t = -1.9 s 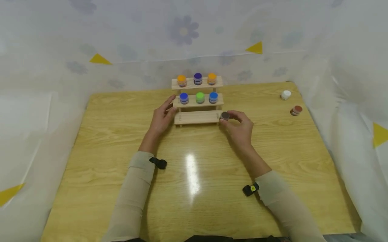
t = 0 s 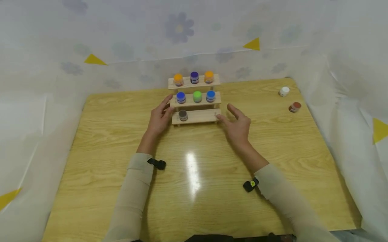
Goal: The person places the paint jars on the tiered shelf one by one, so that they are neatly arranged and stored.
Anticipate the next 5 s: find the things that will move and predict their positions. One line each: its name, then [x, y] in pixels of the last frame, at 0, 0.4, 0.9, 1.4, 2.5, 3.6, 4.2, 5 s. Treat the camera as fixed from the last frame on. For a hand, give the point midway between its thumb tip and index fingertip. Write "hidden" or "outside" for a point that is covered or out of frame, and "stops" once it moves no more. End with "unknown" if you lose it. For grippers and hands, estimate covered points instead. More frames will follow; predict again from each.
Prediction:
reddish-brown paint jar: [295, 107] [295, 107] [295, 107] [296, 108] [236, 111] [198, 114] stops
right hand: [225, 109] [265, 105] [297, 106] [298, 102] [238, 110] [205, 113] [243, 104] [285, 94]

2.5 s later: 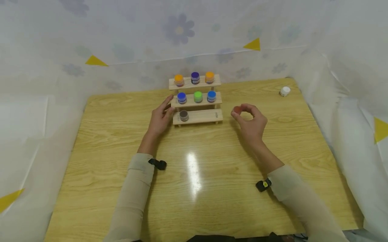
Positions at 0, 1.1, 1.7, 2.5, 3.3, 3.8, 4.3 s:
reddish-brown paint jar: [236, 111] [199, 114] stops
white paint jar: [285, 91] [285, 91] [285, 91] [285, 91] [285, 92] [271, 92] [235, 104]
right hand: [238, 110] [206, 113] [244, 104] [285, 94] [287, 90] [273, 90] [239, 105]

